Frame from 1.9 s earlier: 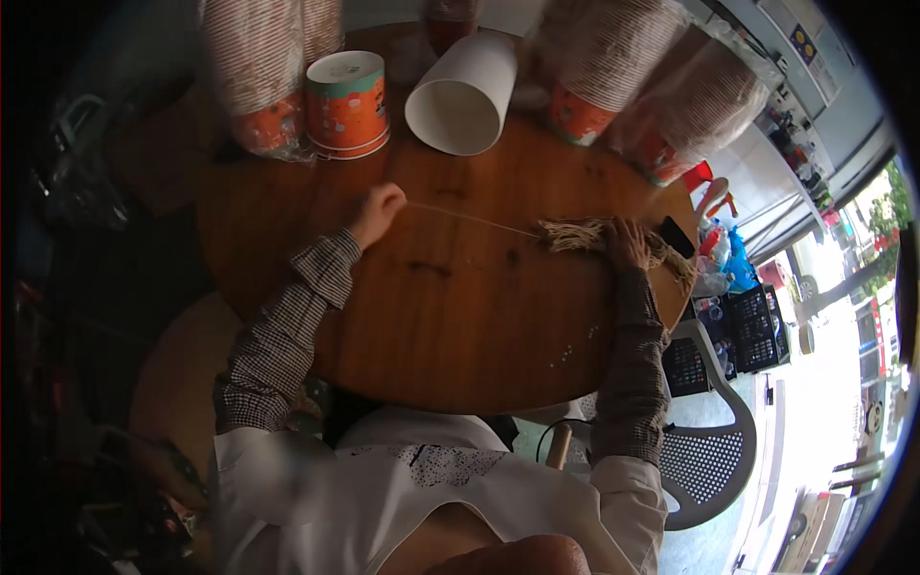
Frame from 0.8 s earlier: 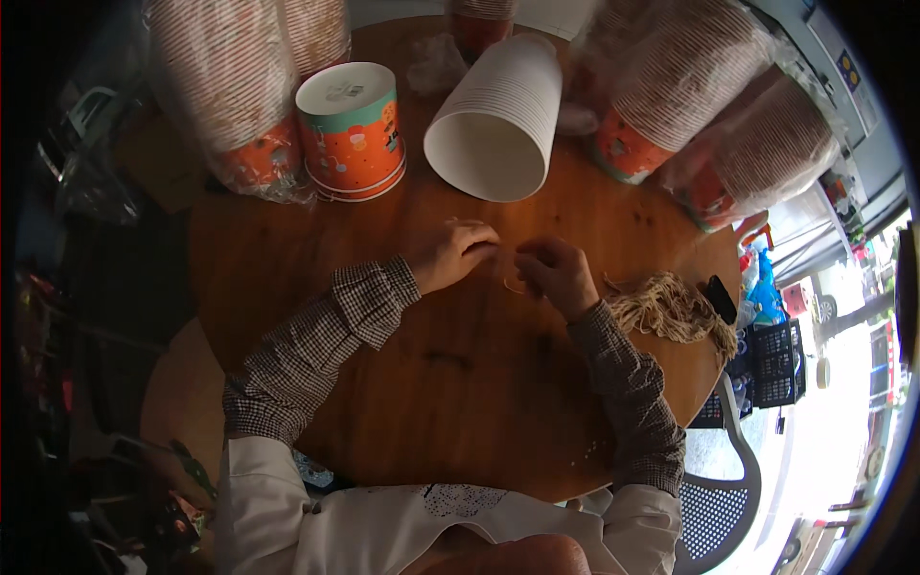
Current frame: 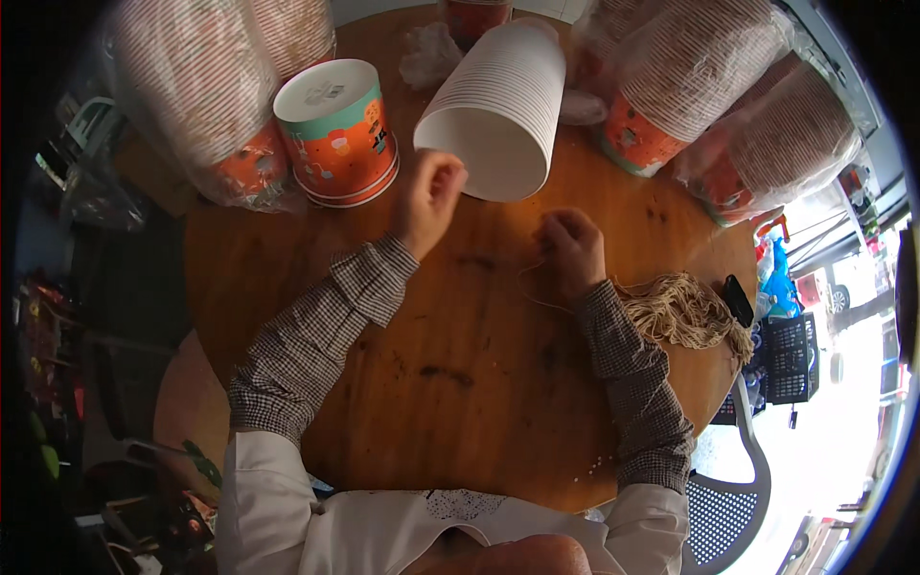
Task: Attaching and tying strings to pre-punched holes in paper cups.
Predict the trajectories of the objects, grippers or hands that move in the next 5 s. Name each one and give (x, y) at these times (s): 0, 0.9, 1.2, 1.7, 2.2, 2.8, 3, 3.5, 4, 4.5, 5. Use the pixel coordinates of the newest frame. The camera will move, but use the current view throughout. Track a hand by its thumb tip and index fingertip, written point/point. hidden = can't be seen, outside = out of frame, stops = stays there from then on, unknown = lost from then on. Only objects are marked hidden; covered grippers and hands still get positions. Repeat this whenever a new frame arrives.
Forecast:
orange Halloween paper cup: (486, 151) (485, 157) (477, 160) (479, 167) (445, 223) (435, 235) stops
single piece of twine: (529, 285) (550, 249) (545, 248) (547, 248) (554, 271) (499, 291) (555, 306) (548, 306) (551, 306) (553, 305) (560, 303)
left hand: (467, 177)/(458, 165) (428, 156)/(415, 151) (421, 165)/(409, 155) (413, 175)/(407, 163) (380, 212)/(358, 175) (401, 294)/(401, 277) (477, 346)/(458, 331) (460, 320)/(455, 326) (461, 325)/(460, 318) (453, 321)/(459, 316) (414, 283)/(422, 256)
right hand: (547, 220)/(542, 222) (569, 180)/(562, 180) (567, 185)/(557, 184) (568, 188)/(560, 186) (559, 228)/(552, 229) (506, 296)/(508, 286) (495, 329)/(495, 318) (486, 336)/(486, 329) (485, 334)/(493, 322) (480, 332)/(486, 319) (486, 300)/(484, 297)

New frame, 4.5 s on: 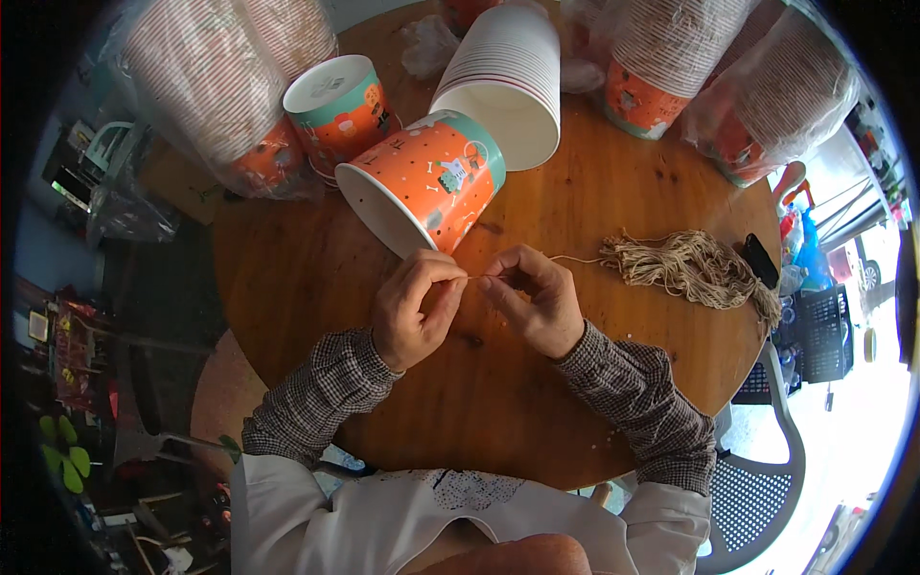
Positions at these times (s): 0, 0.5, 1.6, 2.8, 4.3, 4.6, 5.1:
orange Halloween paper cup: (421, 184) (430, 191) (424, 201) (412, 192) (428, 197) (425, 205) (421, 186)
single piece of twine: (555, 257) (565, 258) (555, 258) (550, 273) (533, 244) (535, 250) (527, 235)
left hand: (457, 276)/(461, 269) (422, 245)/(430, 222) (452, 271)/(455, 258) (443, 261)/(445, 251) (520, 248)/(521, 240) (523, 251)/(521, 241) (504, 233)/(504, 223)
right hand: (486, 288)/(491, 276) (491, 258)/(489, 255) (476, 269)/(477, 263) (463, 290)/(457, 258) (542, 254)/(545, 245) (543, 258)/(549, 249) (559, 250)/(561, 241)

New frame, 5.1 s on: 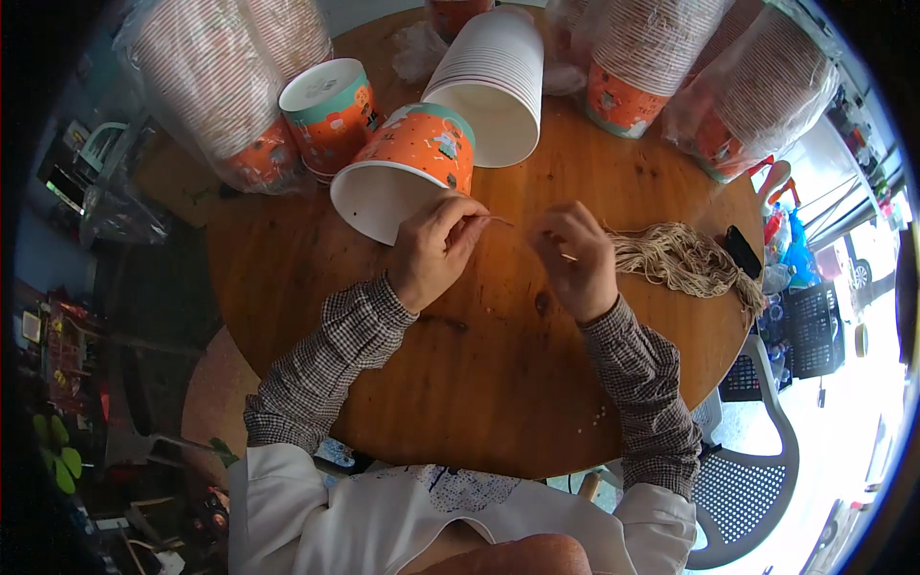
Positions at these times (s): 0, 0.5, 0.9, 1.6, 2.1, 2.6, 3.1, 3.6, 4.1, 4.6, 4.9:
orange Halloween paper cup: (407, 174) (428, 178) (428, 179) (416, 175) (419, 175) (430, 177) (438, 180) (430, 179) (420, 179) (433, 187) (427, 190)
single piece of twine: (506, 221) (527, 286) (521, 285) (514, 282) (515, 279) (514, 278) (514, 274) (515, 275) (509, 233) (521, 245) (524, 233)
left hand: (484, 220)/(484, 210) (503, 244)/(515, 247) (508, 245)/(516, 246) (500, 235)/(503, 228) (502, 241)/(501, 232) (496, 239)/(504, 243) (493, 229)/(500, 240) (497, 233)/(506, 239) (490, 233)/(489, 237) (502, 255)/(497, 253) (487, 240)/(483, 234)
right hand: (537, 235)/(538, 226) (513, 254)/(514, 242) (516, 241)/(515, 232) (513, 247)/(514, 238) (520, 244)/(520, 236) (517, 243)/(524, 233) (513, 248)/(518, 231) (521, 246)/(521, 232) (534, 226)/(533, 231) (543, 219)/(540, 224) (551, 215)/(550, 217)

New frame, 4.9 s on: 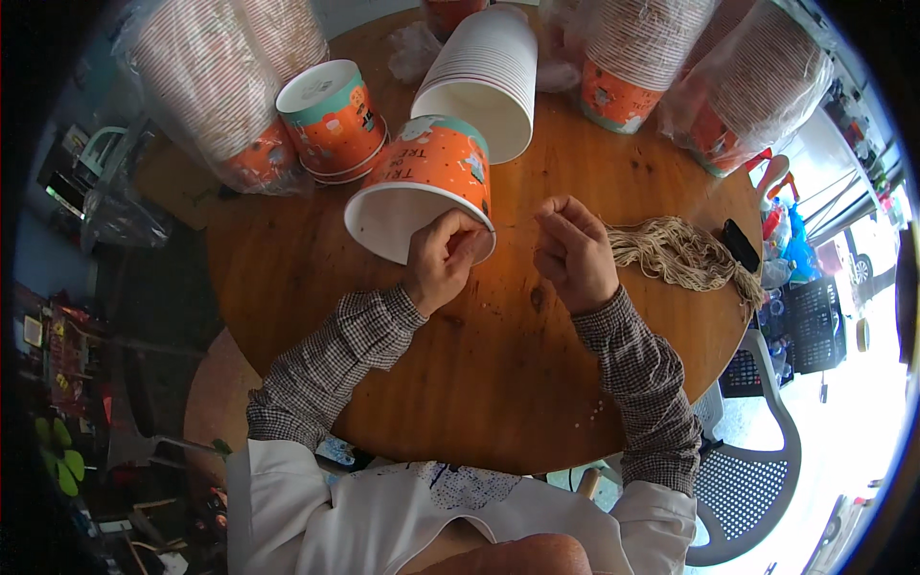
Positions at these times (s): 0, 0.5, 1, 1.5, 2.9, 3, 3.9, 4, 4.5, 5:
orange Halloween paper cup: (423, 188) (421, 200) (404, 194) (449, 196) (547, 210) (540, 210) (541, 234) (541, 234) (541, 234) (523, 201)
single piece of twine: (517, 229) (525, 222) (536, 239) (594, 265) (618, 132) (601, 186) (526, 191) (528, 191) (539, 187) (652, 145)
left hand: (482, 236)/(478, 230) (471, 241)/(471, 229) (502, 232)/(507, 223) (489, 230)/(503, 215) (577, 229)/(585, 229) (557, 227)/(564, 230) (527, 188)/(517, 195) (524, 185)/(517, 188) (517, 188)/(518, 179) (532, 239)/(541, 209)
right hand: (544, 211)/(543, 212) (553, 206)/(551, 210) (558, 216)/(561, 208) (653, 170)/(650, 160) (679, 136)/(656, 113) (662, 140)/(643, 118) (547, 195)/(545, 188) (549, 193)/(550, 186) (567, 196)/(562, 190) (731, 157)/(730, 154)

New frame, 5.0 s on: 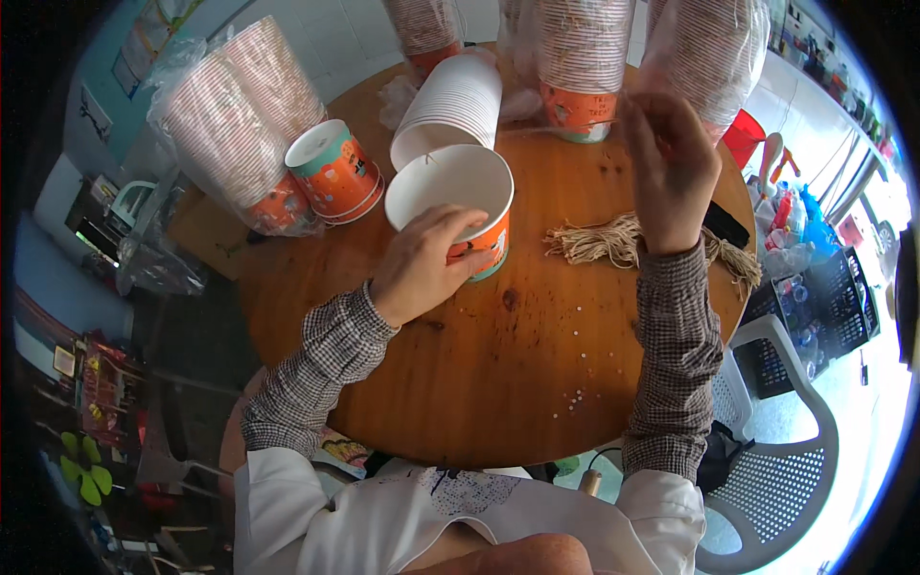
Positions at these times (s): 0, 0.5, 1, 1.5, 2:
orange Halloween paper cup: (454, 206) (445, 228) (449, 231) (445, 231) (471, 228)
single piece of twine: (539, 132) (493, 238) (493, 239) (483, 255) (532, 212)
left hand: (476, 238)/(477, 211) (464, 241)/(466, 216) (469, 250)/(473, 221) (474, 259)/(475, 243) (470, 283)/(463, 271)
right hand: (618, 117)/(618, 114) (505, 241)/(506, 242) (504, 245)/(505, 245) (493, 262)/(497, 253) (494, 264)/(500, 237)

